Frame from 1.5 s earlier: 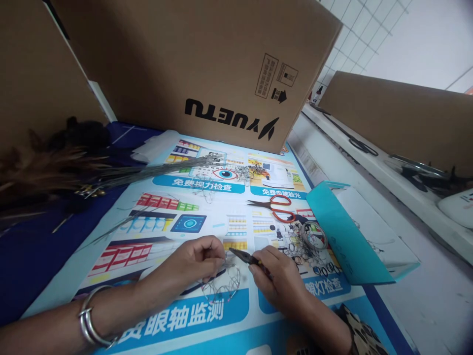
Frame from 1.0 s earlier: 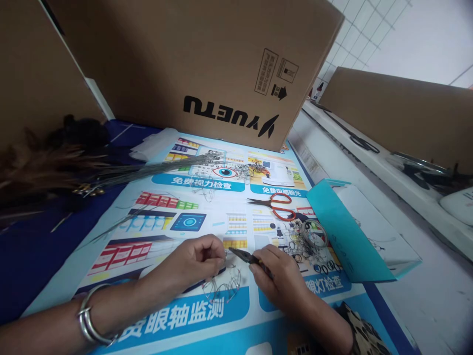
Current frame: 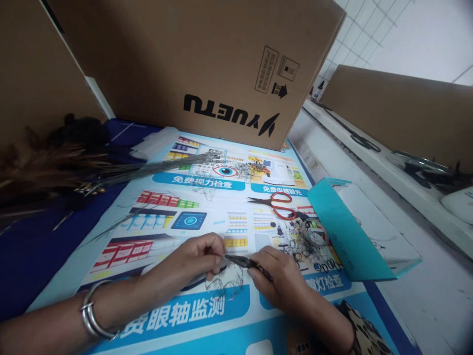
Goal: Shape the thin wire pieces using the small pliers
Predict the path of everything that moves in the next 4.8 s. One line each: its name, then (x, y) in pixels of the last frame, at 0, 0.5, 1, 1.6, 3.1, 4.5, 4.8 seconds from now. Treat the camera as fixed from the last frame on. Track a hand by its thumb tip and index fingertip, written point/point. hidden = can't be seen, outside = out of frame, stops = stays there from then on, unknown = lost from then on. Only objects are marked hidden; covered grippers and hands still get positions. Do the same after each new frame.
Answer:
left hand: (222, 263)/(220, 262) (227, 263)/(225, 261) (231, 255)/(232, 261) (231, 255)/(226, 267) stops
right hand: (252, 270)/(251, 269) (254, 268)/(253, 267) (257, 262)/(257, 267) (256, 262)/(256, 266) (255, 266)/(255, 259) (253, 270)/(254, 267) (257, 262)/(257, 258)

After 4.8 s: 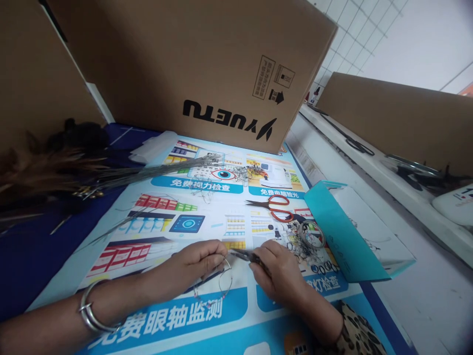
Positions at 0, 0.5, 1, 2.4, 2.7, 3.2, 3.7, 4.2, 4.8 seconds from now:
small dark needle-nose pliers: (251, 257) (249, 260) (246, 264) stops
right hand: (254, 264)/(254, 260) (253, 267)/(252, 262) (249, 271)/(247, 266) (247, 271)/(254, 286) (250, 275)/(251, 280) (249, 276)/(249, 270) (249, 275)/(247, 270) (250, 271)/(246, 268) (250, 274)/(248, 274)

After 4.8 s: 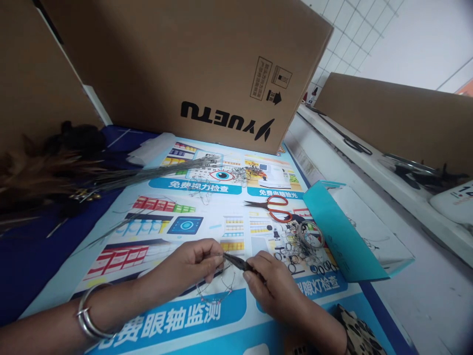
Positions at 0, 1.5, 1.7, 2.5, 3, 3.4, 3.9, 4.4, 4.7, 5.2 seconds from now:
small dark needle-nose pliers: (245, 266) (244, 266) (244, 266) (244, 267) (245, 266) (245, 266) (246, 267) (253, 258) stops
thin looped wire piece with beads: (217, 279) (216, 277) (216, 275) stops
left hand: (226, 256)/(221, 266) (222, 257)/(217, 265) (222, 256)/(218, 264) (219, 257)/(218, 263) (217, 260)/(216, 266) (224, 258)/(219, 265) (227, 257)/(221, 266) (223, 251)/(217, 257) stops
right hand: (248, 275)/(247, 275) (247, 274)/(246, 274) (247, 274)/(247, 279) (246, 276)/(244, 273) (248, 275)/(248, 275) (249, 272)/(253, 282) (250, 273)/(259, 285) (256, 263)/(264, 276) (254, 269)/(261, 278) (254, 268)/(263, 277)

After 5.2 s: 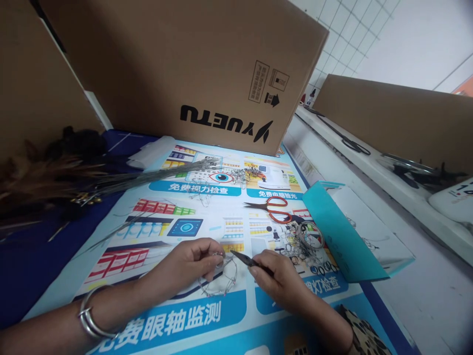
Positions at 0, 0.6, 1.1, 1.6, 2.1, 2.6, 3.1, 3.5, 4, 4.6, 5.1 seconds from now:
small dark needle-nose pliers: (251, 262) (249, 262) (247, 264) (247, 265) (246, 270) (245, 268) (244, 267) (243, 272) stops
thin looped wire piece with beads: (218, 274) (216, 276) (215, 279) (212, 280) (210, 278) (210, 276) (210, 277) (209, 277) (208, 278) stops
left hand: (223, 255)/(221, 261) (224, 258)/(220, 265) (225, 260)/(220, 267) (224, 261)/(224, 269) (224, 256)/(221, 267) (225, 255)/(220, 267) (224, 254)/(219, 268) stops
right hand: (253, 269)/(262, 278) (253, 270)/(259, 277) (250, 269)/(259, 282) (248, 272)/(256, 284) (249, 277)/(252, 280) (248, 277)/(249, 273) (247, 276)/(249, 275) (248, 277)/(257, 289) (249, 281)/(253, 285) (247, 280)/(245, 271) (247, 281)/(245, 272)

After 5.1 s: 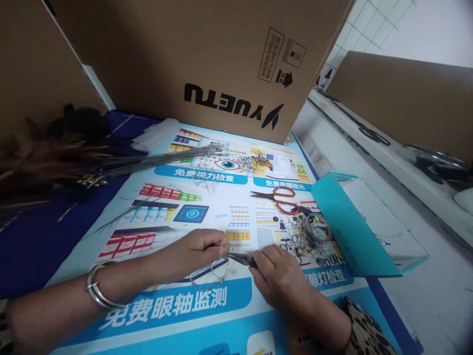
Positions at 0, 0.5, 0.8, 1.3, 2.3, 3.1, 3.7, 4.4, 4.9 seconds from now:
thin looped wire piece with beads: (212, 267) (215, 266) (216, 266) (217, 265) (220, 263) stops
right hand: (253, 270)/(251, 261) (254, 267)/(254, 271) (253, 267)/(253, 269) (254, 267)/(253, 268) (255, 265)/(253, 258) (254, 264)/(253, 257) (253, 264)/(252, 257) (255, 261)/(254, 267) (256, 260)/(259, 272)

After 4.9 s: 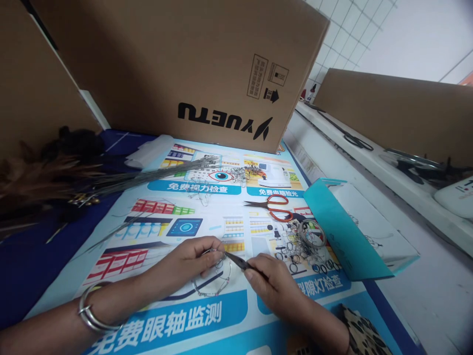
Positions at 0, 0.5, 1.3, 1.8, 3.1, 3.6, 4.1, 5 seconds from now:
left hand: (225, 251)/(220, 264) (225, 250)/(220, 262) (225, 253)/(221, 263) (225, 253)/(219, 265) (226, 251)/(223, 259) (222, 248)/(222, 253) (222, 248)/(223, 253) (221, 255)/(220, 263)
right hand: (250, 270)/(253, 282) (250, 270)/(256, 284) (249, 275)/(248, 273) (249, 275)/(249, 268) (250, 271)/(246, 265) (252, 269)/(249, 265) (254, 269)/(251, 266) (246, 274)/(244, 269)

